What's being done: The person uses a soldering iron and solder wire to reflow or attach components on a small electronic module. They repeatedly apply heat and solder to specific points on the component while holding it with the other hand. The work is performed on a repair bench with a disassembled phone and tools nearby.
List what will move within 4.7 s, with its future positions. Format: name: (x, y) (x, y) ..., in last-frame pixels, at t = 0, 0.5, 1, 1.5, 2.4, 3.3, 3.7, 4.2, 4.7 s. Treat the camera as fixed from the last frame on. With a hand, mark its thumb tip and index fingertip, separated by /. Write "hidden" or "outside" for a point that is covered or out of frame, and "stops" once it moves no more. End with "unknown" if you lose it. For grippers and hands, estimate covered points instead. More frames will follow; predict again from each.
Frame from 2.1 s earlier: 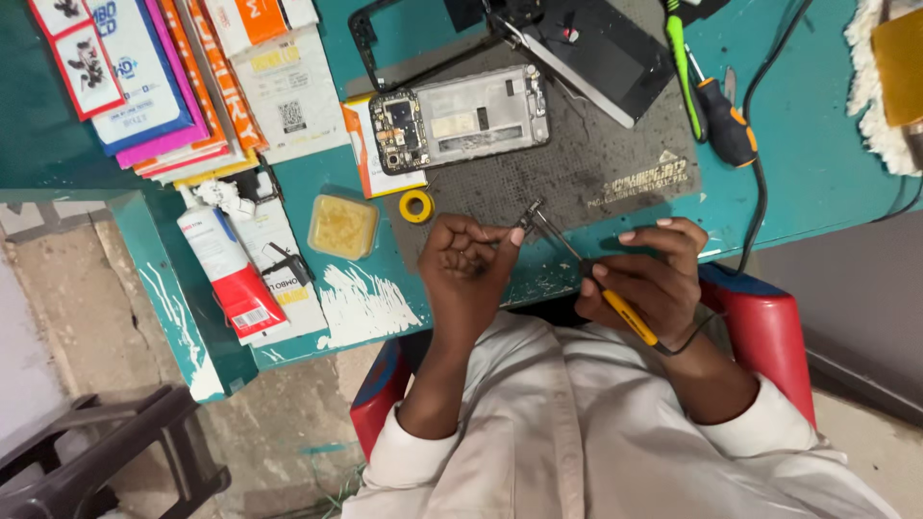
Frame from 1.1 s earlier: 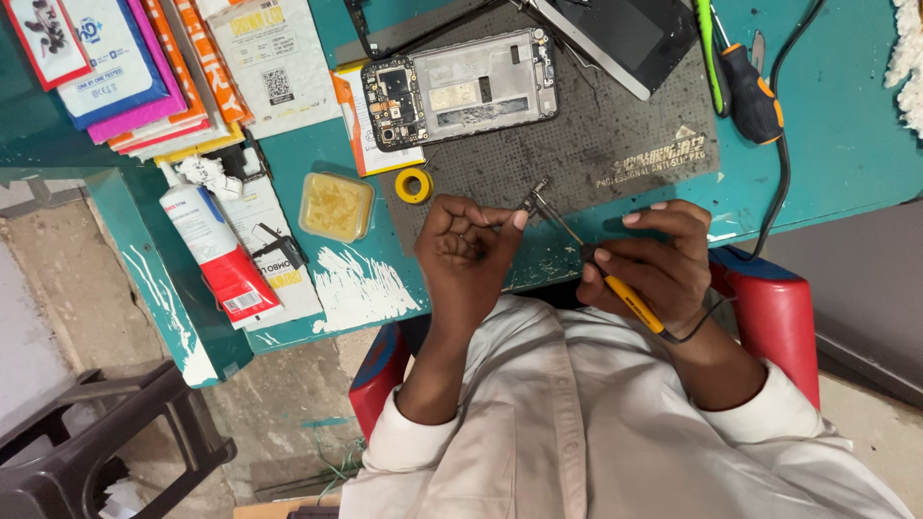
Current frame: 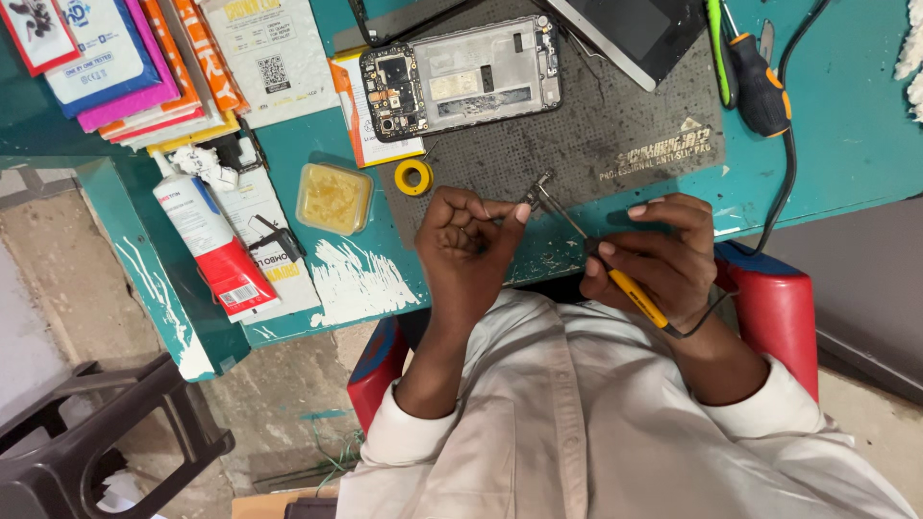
yellow-handled soldering iron: (614, 274) (613, 273) (613, 274) (613, 273) (616, 278) (618, 279) (623, 276) (595, 225) (638, 223)
small circuit board module: (535, 192) (534, 192) (534, 193) (534, 191) (534, 195) (533, 195) (532, 196) (439, 237) (444, 179)
left hand: (520, 210)/(484, 211) (520, 211)/(484, 214) (519, 211)/(483, 215) (519, 210)/(483, 214) (519, 213)/(483, 218) (518, 212)/(482, 218) (518, 213)/(482, 216) (436, 257)/(427, 246) (430, 190)/(426, 180)
right hand: (588, 253)/(607, 258) (585, 252)/(603, 255) (585, 252)/(602, 254) (584, 252)/(601, 253) (585, 255)/(604, 257) (589, 256)/(608, 259) (593, 252)/(612, 256) (567, 214)/(581, 205) (612, 205)/(626, 200)

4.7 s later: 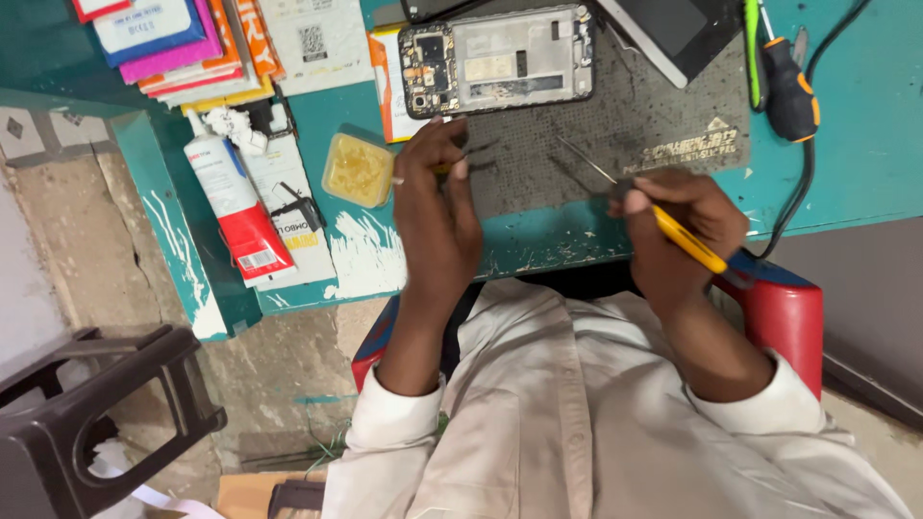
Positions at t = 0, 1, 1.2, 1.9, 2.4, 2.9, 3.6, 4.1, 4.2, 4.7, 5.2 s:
yellow-handled soldering iron: (655, 213) (585, 263) (579, 261) (575, 259) (575, 259) (699, 240) (747, 285) (747, 286) (754, 290) (633, 262) (629, 260)
small circuit board module: (470, 153) (455, 198) (456, 194) (455, 195) (456, 195) (455, 198) (497, 219) (511, 216) (528, 208) (540, 172) (541, 175)
yellow solder wire spool: (444, 167) (465, 180) stops
left hand: (456, 162)/(452, 152) (444, 214)/(434, 210) (445, 214)/(435, 208) (446, 216)/(436, 212) (447, 216)/(437, 212) (444, 219)/(428, 209) (484, 237)/(475, 228) (497, 233)/(489, 223) (512, 226)/(502, 216) (524, 191)/(500, 186) (524, 195)/(497, 190)
right hand: (631, 194)/(645, 190) (556, 247)/(580, 237) (551, 242)/(575, 237) (548, 241)/(572, 236) (548, 242)/(569, 234) (692, 217)/(687, 229) (757, 279)/(739, 282) (763, 283)/(748, 281) (767, 288)/(757, 276) (609, 241)/(636, 235) (607, 234)/(630, 232)

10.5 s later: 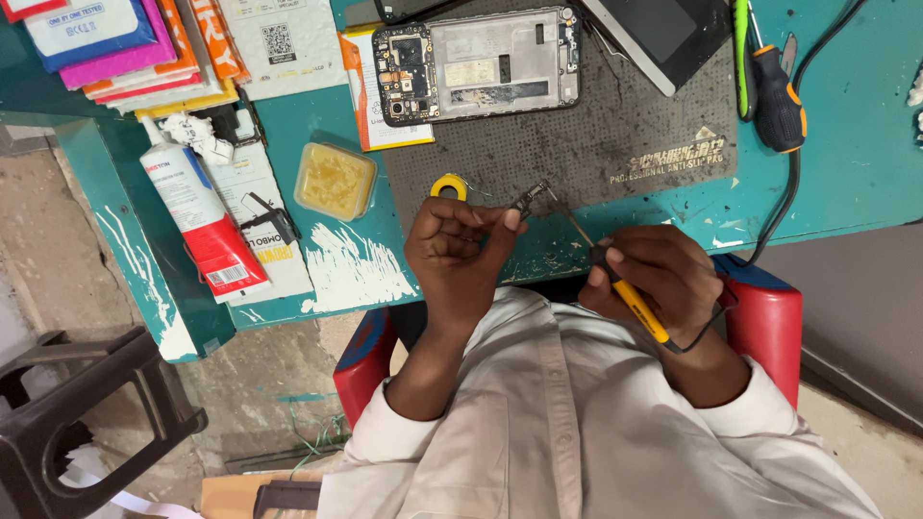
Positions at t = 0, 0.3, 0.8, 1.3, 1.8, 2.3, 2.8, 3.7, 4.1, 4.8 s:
yellow-handled soldering iron: (622, 285) (697, 285) (694, 300) (719, 322) (730, 340) (716, 336) (701, 309) (743, 312) stops
small circuit board module: (526, 199) (525, 201) (420, 213) (426, 212) stops
left hand: (509, 217)/(478, 219) (509, 218)/(478, 220) (412, 229)/(382, 253) (417, 231)/(384, 253) stops
right hand: (591, 260)/(616, 257) (678, 268)/(697, 251) (684, 293)/(697, 281) (718, 313)/(721, 308) (730, 330)/(732, 323) (714, 324)/(718, 317) (691, 291)/(698, 287) (735, 291)/(741, 293) stops

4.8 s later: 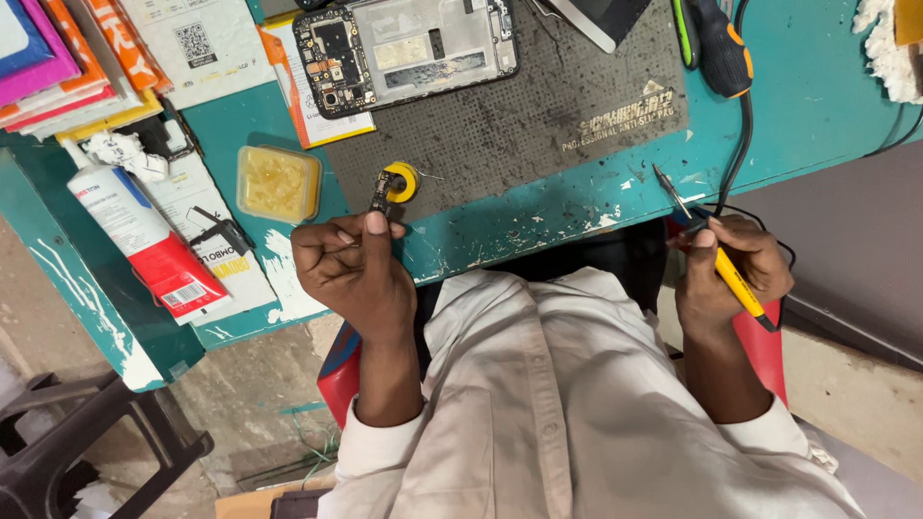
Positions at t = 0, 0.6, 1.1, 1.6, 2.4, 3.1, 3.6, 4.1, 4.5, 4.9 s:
yellow-handled soldering iron: (717, 251) (721, 247) (673, 247) (659, 240) (623, 245) (589, 236) stops
small circuit board module: (382, 193) (382, 193) (385, 191) (384, 191) (486, 151) stops
left hand: (374, 215)/(343, 239) (375, 216)/(344, 239) (377, 212)/(348, 237) (377, 213)/(347, 236) (473, 177)/(438, 183) stops
right hand: (706, 229)/(713, 232) (718, 230)/(722, 226) (682, 234)/(664, 242) (665, 230)/(654, 235) (599, 227)/(631, 221) (561, 208)/(582, 203) stops

